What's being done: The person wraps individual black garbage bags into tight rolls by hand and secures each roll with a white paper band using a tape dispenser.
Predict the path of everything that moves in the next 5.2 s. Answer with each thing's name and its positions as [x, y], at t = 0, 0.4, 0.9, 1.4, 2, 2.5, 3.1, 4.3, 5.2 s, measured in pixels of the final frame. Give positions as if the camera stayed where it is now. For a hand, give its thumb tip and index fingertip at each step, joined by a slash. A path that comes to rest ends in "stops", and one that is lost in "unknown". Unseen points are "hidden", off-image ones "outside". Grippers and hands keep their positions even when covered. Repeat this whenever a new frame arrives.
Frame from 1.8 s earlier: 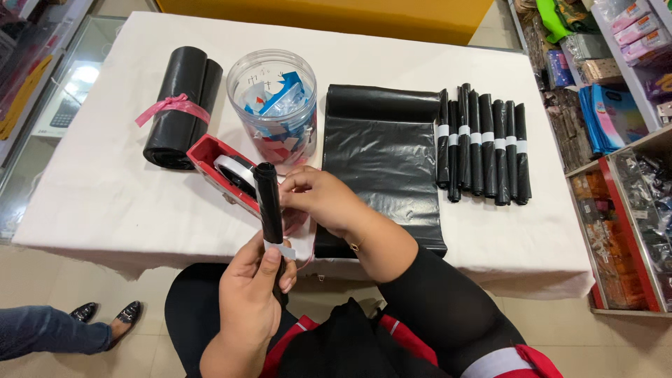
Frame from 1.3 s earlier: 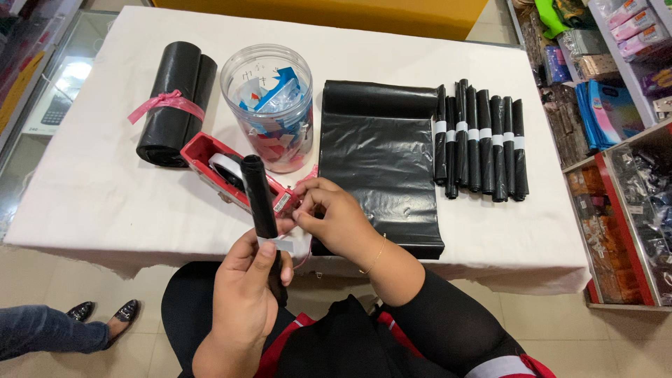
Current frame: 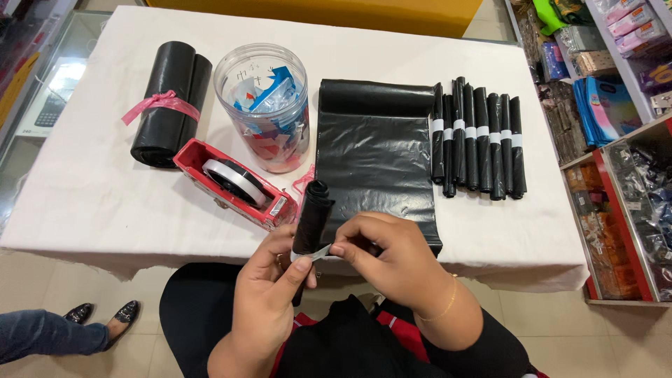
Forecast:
rolled black garbage bag with white band: [306, 244] [311, 255] [314, 263] [316, 247] [326, 238] [332, 244] [468, 135] [462, 128] [462, 128]
left hand: [305, 259]/[299, 245] [307, 269]/[324, 248] [303, 272]/[307, 271] [324, 280]/[325, 242] [330, 287]/[332, 239] [330, 263]/[352, 248] [340, 273]/[360, 245] [366, 254]/[365, 235] [359, 227]/[373, 226]
right hand: [331, 248]/[342, 252] [336, 250]/[338, 253] [327, 257]/[329, 240] [331, 252]/[351, 229] [329, 250]/[357, 231] [326, 260]/[342, 206] [459, 121]/[464, 130] [381, 239]/[381, 240] [389, 240]/[392, 236]

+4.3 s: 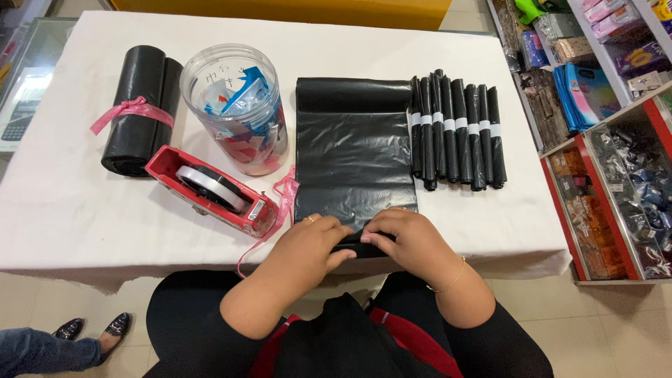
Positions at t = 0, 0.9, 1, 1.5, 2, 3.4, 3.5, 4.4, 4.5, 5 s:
single black garbage bag: [355, 189] [355, 189] [354, 187] [353, 183] [354, 185] [354, 185] [354, 186] [356, 200] stops
stack of flat black garbage bags: [354, 149] [354, 149] [354, 149] [354, 149] [354, 149] [354, 149] [354, 149] [352, 128] stops
left hand: [350, 255]/[349, 235] [341, 228]/[355, 226] [353, 241]/[353, 231] [339, 218]/[355, 197] [349, 232]/[340, 233] [342, 235]/[350, 226] [358, 252]/[350, 230] [327, 258]/[343, 248] [333, 264]/[348, 254] [351, 269]/[358, 256]
right hand: [364, 238]/[365, 239] [372, 239]/[375, 235] [375, 231]/[373, 230] [371, 241]/[375, 235] [380, 223]/[377, 223] [372, 229]/[375, 229] [372, 225]/[375, 225] [396, 117]/[417, 89] [397, 111]/[419, 79] [419, 216]/[381, 208]

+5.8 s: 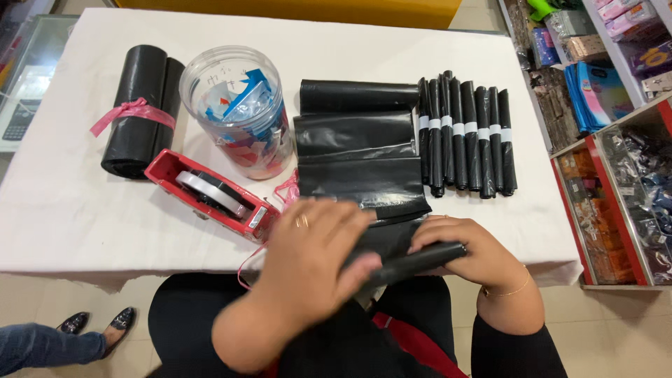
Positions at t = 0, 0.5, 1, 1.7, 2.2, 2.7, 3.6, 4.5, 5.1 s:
left hand: [386, 261]/[373, 215] [329, 153]/[337, 119] [348, 192]/[356, 160] [366, 247]/[369, 232] [323, 257]/[327, 239] [313, 265]/[316, 227] [325, 253]/[345, 242] [331, 239]/[335, 242] [331, 240]/[328, 246]
right hand: [427, 243]/[414, 247] [414, 272]/[408, 268] [426, 258]/[406, 255] [411, 202]/[434, 163] [448, 229]/[440, 219] [440, 239]/[431, 232] [402, 248]/[389, 239] [403, 238]/[396, 237] [396, 241]/[400, 236]

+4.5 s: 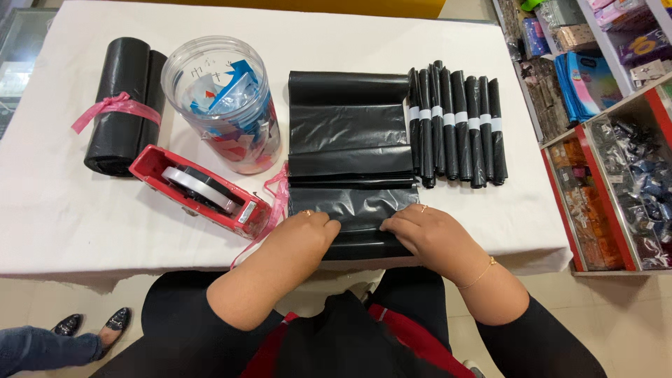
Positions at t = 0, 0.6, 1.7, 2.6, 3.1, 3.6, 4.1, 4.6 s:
left hand: [323, 232]/[327, 236] [323, 233]/[320, 240] [318, 232]/[319, 236] [318, 227]/[320, 231] [320, 227]/[320, 229] [320, 227]/[321, 226] [316, 227]/[320, 227] [318, 225]/[322, 219]
right hand: [395, 230]/[387, 229] [388, 232]/[391, 228] [393, 228]/[388, 222] [393, 221]/[389, 214] [397, 219]/[390, 213] [395, 217]/[389, 215] [401, 214]/[392, 212] [391, 213]/[389, 210]

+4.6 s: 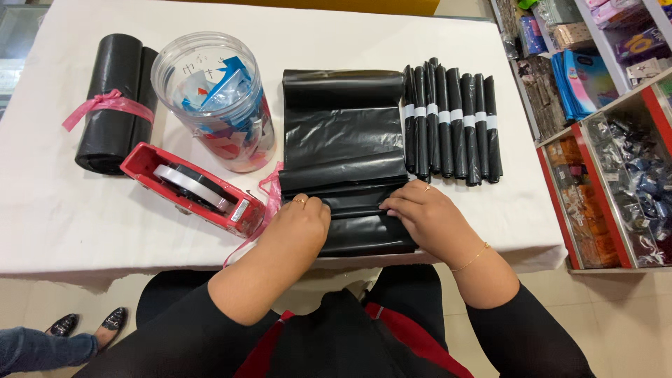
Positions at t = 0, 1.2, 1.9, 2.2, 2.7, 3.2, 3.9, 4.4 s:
single black garbage bag: [349, 193] [350, 192] [350, 192] [350, 197] [349, 191] [348, 187] [349, 178] [351, 177]
left hand: [313, 224]/[317, 218] [312, 220]/[319, 214] [318, 217]/[322, 207] [314, 220]/[321, 206] [320, 215]/[321, 205] [326, 203]/[324, 192] [326, 197]/[326, 177] [332, 184]/[327, 170]
right hand: [387, 211]/[384, 209] [395, 206]/[387, 200] [392, 203]/[386, 195] [398, 205]/[390, 201] [394, 202]/[389, 195] [399, 186]/[388, 182] [393, 177]/[386, 171] [388, 177]/[385, 168]

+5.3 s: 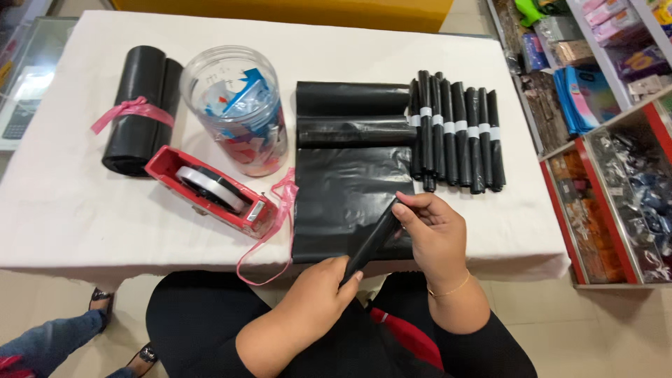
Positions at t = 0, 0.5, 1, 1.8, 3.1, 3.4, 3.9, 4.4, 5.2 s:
single black garbage bag: [363, 253] [319, 244] [254, 250] [276, 250] [330, 303] [337, 305] [333, 252] [327, 249] [321, 256]
white paper strip: hidden hidden hidden [278, 166] [325, 317] [331, 322] [327, 264] [322, 260] [319, 266]
left hand: [359, 273]/[345, 282] [332, 269]/[319, 283] [273, 262]/[271, 288] [296, 265]/[283, 279] [312, 296]/[318, 341] [328, 314]/[330, 361] [327, 271]/[339, 249] [322, 264]/[331, 248] [315, 268]/[331, 255]
right hand: [398, 206]/[397, 198] [357, 177]/[339, 164] [231, 118]/[235, 123] [287, 170]/[300, 153] [332, 297]/[330, 262] [337, 313]/[328, 270] [338, 265]/[339, 229] [334, 259]/[338, 225] [335, 260]/[331, 242]

